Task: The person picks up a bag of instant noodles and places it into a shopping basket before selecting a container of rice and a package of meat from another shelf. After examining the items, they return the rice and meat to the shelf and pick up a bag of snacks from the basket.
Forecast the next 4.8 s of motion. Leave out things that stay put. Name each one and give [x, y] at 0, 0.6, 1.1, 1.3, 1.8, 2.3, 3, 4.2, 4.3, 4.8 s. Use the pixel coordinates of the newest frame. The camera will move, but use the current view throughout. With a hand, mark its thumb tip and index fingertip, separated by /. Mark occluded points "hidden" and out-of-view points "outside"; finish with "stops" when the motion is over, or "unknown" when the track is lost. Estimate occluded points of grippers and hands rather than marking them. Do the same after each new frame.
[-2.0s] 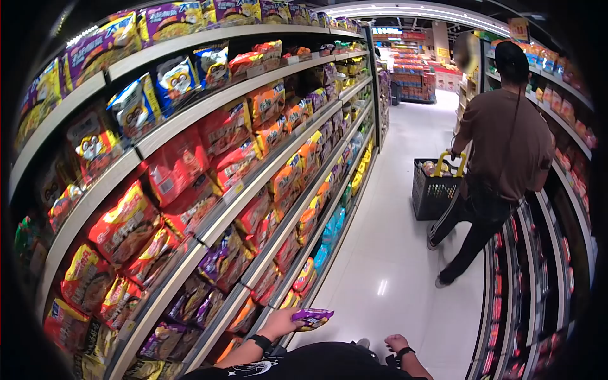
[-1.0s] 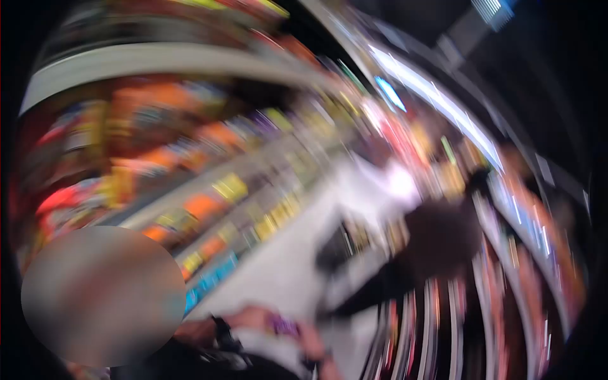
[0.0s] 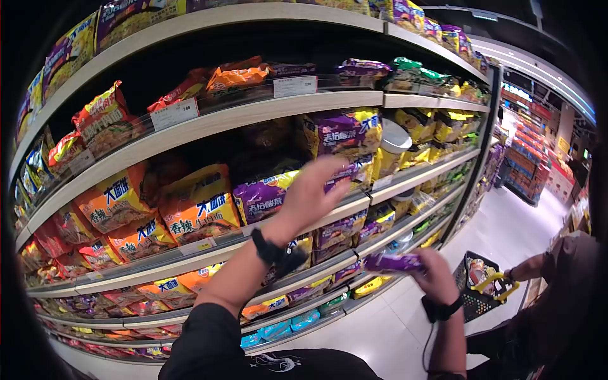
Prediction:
purple instant noodle bag: [394, 264] [428, 104] [387, 43] [372, 42] [357, 44] [359, 51] [356, 58] [359, 65] [355, 65] [383, 70]
purple instant noodle bag: [363, 72] [366, 72] [343, 68] [344, 71] [334, 77] hidden hidden hidden hidden hidden
left hand: [347, 185]/[344, 164] [350, 70]/[345, 58] [321, 43]/[316, 38] [322, 44]/[317, 39] [315, 37]/[311, 35] [318, 40]/[311, 35] [315, 50]/[306, 54] [350, 67]/[332, 59] [342, 67]/[327, 56] [359, 126]/[361, 123]
right hand: [411, 271]/[415, 255] [447, 105]/[444, 86] [403, 42]/[400, 22] [387, 39]/[385, 20] [371, 40]/[367, 21] [372, 46]/[372, 32] [372, 51]/[372, 39] [388, 256]/[380, 252] [389, 262]/[383, 258] [382, 276]/[376, 274]

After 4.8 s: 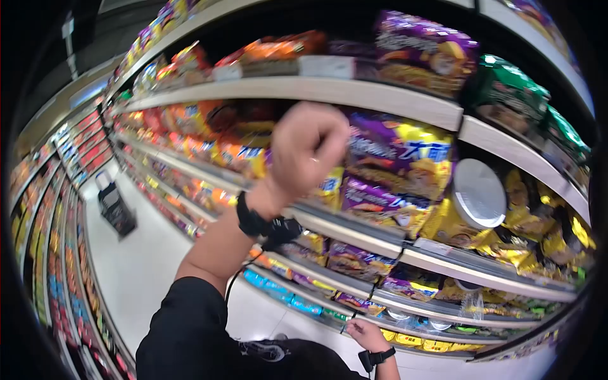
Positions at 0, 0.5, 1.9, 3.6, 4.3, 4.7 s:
left hand: [340, 135]/[340, 129] [221, 358]/[218, 361] [141, 296]/[142, 296] [98, 232]/[99, 233] [92, 231]/[90, 232] [93, 218]/[93, 220]
right hand: [348, 331]/[349, 324] [336, 353]/[337, 354] [176, 242]/[177, 244] [133, 210]/[133, 210] [114, 202]/[115, 202] [117, 209]/[118, 209]

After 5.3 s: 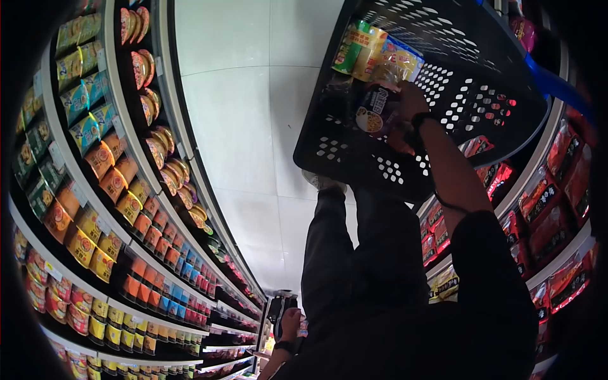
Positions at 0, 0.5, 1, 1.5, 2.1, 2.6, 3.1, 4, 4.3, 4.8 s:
purple and black rice meal box: [377, 110] [371, 113] [380, 133] [224, 337] [141, 352] [124, 357] hidden hidden hidden hidden
left hand: [298, 311]/[298, 310] [297, 309]/[297, 308] [273, 285]/[273, 283] [204, 355]/[183, 321] [143, 356]/[127, 339] [125, 363]/[100, 334] unknown
right hand: [391, 106]/[397, 87] [373, 108]/[378, 90] [403, 136]/[405, 111] [218, 347]/[209, 311] [171, 376]/[147, 346] outside/[116, 354] unknown

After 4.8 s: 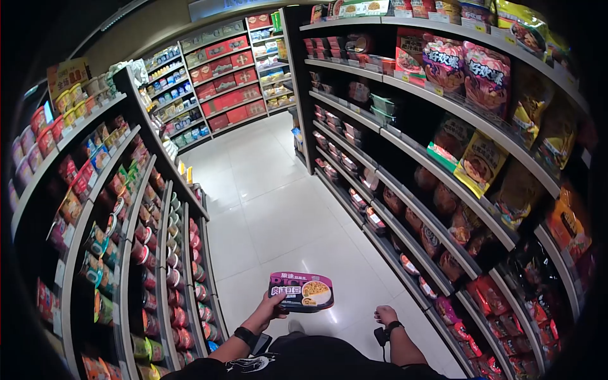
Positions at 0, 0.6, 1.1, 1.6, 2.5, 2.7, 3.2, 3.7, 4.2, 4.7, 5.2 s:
purple and black rice meal box: [301, 292] [301, 207] [312, 152] [345, 139] [339, 117] [340, 119] [342, 97] [342, 84] [342, 92] [341, 85] [347, 95]
left hand: [284, 294]/[287, 294] [288, 206]/[288, 207] [300, 152]/[303, 157] [332, 133]/[334, 137] [328, 108]/[334, 112] [326, 108]/[333, 112] [332, 92]/[336, 95] [331, 82]/[337, 85] [329, 84]/[336, 86] [325, 79]/[332, 79] [336, 88]/[341, 92]
right hand: [378, 309]/[376, 312] [363, 306]/[367, 308] [364, 250]/[365, 254] [361, 141]/[360, 142] [339, 110]/[346, 115] [339, 114]/[348, 120] [353, 151]/[355, 154] [336, 213]/[338, 219] [332, 89]/[350, 95] [338, 83]/[344, 87] [346, 99]/[351, 104]

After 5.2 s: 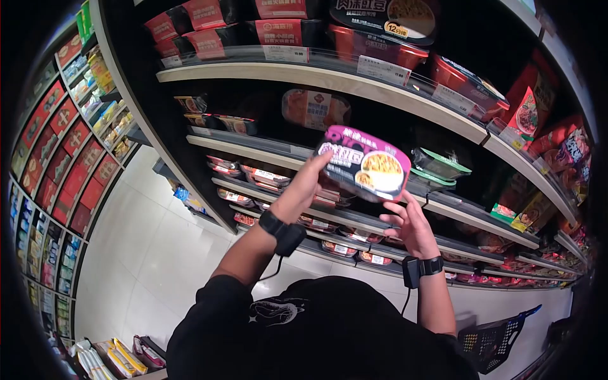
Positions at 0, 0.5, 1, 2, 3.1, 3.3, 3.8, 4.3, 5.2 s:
purple and black rice meal box: [364, 163] [365, 150] stops
left hand: [329, 152]/[338, 154] [342, 134]/[343, 144] [338, 138]/[333, 149] [382, 205]/[381, 186] [322, 318]/[316, 316] [313, 318]/[308, 315] [289, 314]/[287, 313] [283, 314]/[283, 313] [278, 308]/[278, 307]
right hand: [409, 205]/[398, 197] [382, 329]/[382, 327] [391, 314]/[389, 313] [383, 363]/[380, 363] [380, 356]/[378, 359] [381, 355]/[380, 359] [377, 347]/[375, 347] [368, 354]/[371, 353] [366, 353]/[368, 349]

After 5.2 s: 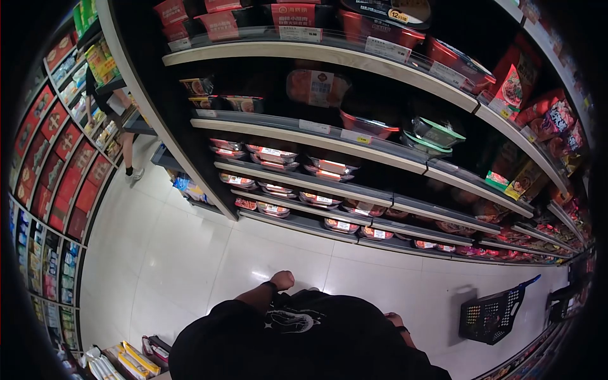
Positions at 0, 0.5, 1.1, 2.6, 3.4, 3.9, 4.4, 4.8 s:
left hand: [291, 284]/[292, 284] [292, 279]/[292, 276] [310, 279]/[312, 275] [481, 287]/[479, 287] [528, 285]/[528, 283] [529, 284]/[527, 282] [537, 284]/[536, 285] [535, 295]/[534, 298]
right hand: [382, 321]/[383, 317] [377, 327]/[377, 324] [380, 337]/[382, 334] [443, 365]/[441, 364] [475, 366]/[475, 366] outside [504, 363]/[503, 362] [504, 367]/[503, 366]

